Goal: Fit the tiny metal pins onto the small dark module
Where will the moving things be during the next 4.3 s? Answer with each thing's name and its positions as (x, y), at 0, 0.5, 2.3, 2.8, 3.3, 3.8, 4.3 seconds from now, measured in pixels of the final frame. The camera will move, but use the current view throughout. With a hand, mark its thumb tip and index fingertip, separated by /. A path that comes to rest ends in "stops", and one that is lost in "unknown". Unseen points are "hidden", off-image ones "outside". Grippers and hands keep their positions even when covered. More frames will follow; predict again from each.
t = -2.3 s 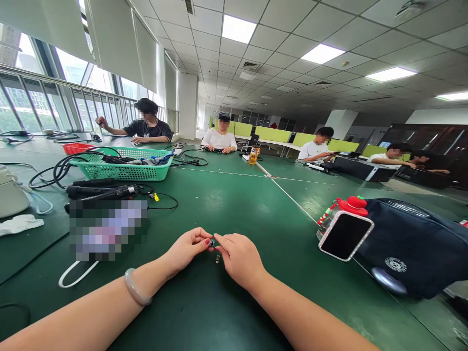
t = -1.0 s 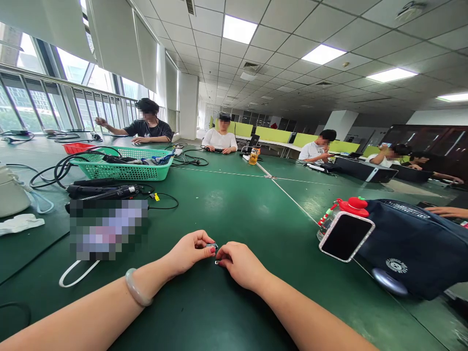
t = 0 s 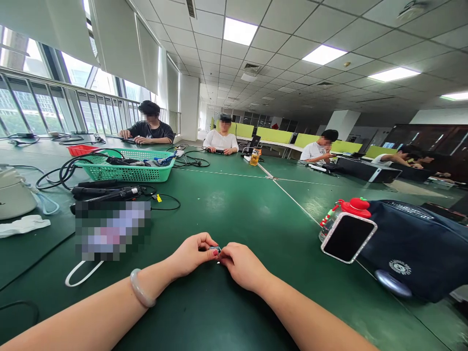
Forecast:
blue clip-on earbud: hidden hidden hidden (366, 294) (361, 295) (355, 296) (355, 296)

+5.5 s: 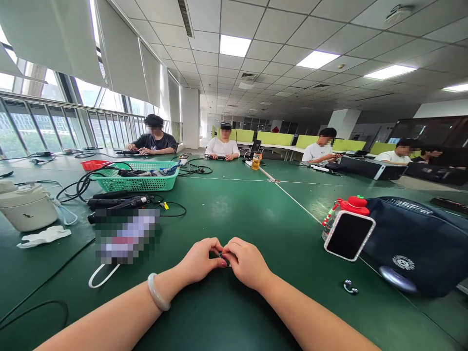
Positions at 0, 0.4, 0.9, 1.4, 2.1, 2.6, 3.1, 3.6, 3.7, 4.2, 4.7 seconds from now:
right hand: (227, 253)/(223, 258) (226, 253)/(220, 258) (257, 252)/(264, 261) (225, 269)/(226, 266) (230, 265)/(228, 269) (229, 265)/(227, 268) (231, 263)/(229, 266) (231, 261)/(230, 267) (229, 262)/(230, 267) (233, 262)/(231, 267) (236, 260)/(230, 264)

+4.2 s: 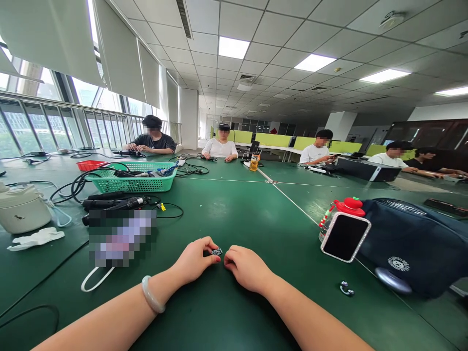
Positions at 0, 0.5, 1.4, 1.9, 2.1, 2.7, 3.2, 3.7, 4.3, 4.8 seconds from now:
small dark module: (216, 252) (217, 252) (218, 254) (217, 257) (216, 256) (217, 254) (206, 249) hidden hidden hidden
left hand: (219, 258)/(217, 253) (219, 258)/(217, 253) (219, 262)/(218, 255) (220, 266)/(219, 259) (220, 265)/(220, 258) (220, 255)/(224, 253) (209, 250)/(215, 247) (169, 236)/(177, 234) (171, 238)/(177, 237) (173, 233)/(177, 233)
right hand: (230, 263)/(228, 269) (232, 261)/(226, 266) (234, 253)/(233, 258) (225, 254)/(222, 259) (225, 252)/(221, 256) (219, 259)/(223, 256) (215, 261)/(222, 260) (219, 258)/(222, 261) (221, 258)/(223, 261) (223, 257)/(222, 261)

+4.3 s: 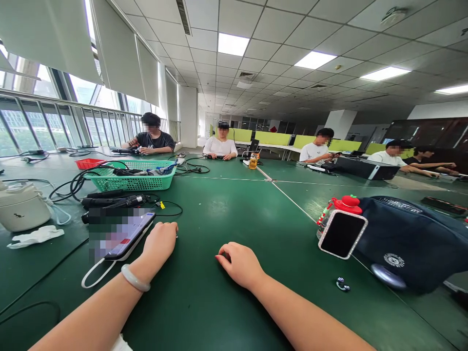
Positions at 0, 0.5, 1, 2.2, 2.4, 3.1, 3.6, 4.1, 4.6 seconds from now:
small dark module: hidden hidden (203, 243) (208, 242) (207, 242) (210, 246) (211, 245) (214, 247) (215, 248)
left hand: (169, 236)/(176, 235) (172, 231)/(176, 231) (208, 245)/(208, 249) (214, 243)/(215, 247) (214, 242)/(216, 247) (216, 246)/(219, 246) (215, 247)/(220, 243) (216, 250)/(220, 242) (217, 254)/(223, 241)
right hand: (219, 255)/(221, 258) (221, 255)/(221, 258) (225, 251)/(223, 253) (220, 265)/(212, 263) (220, 261)/(212, 263) (219, 257)/(215, 262) (222, 251)/(218, 257) (221, 249)/(219, 253) (219, 253)/(219, 255)

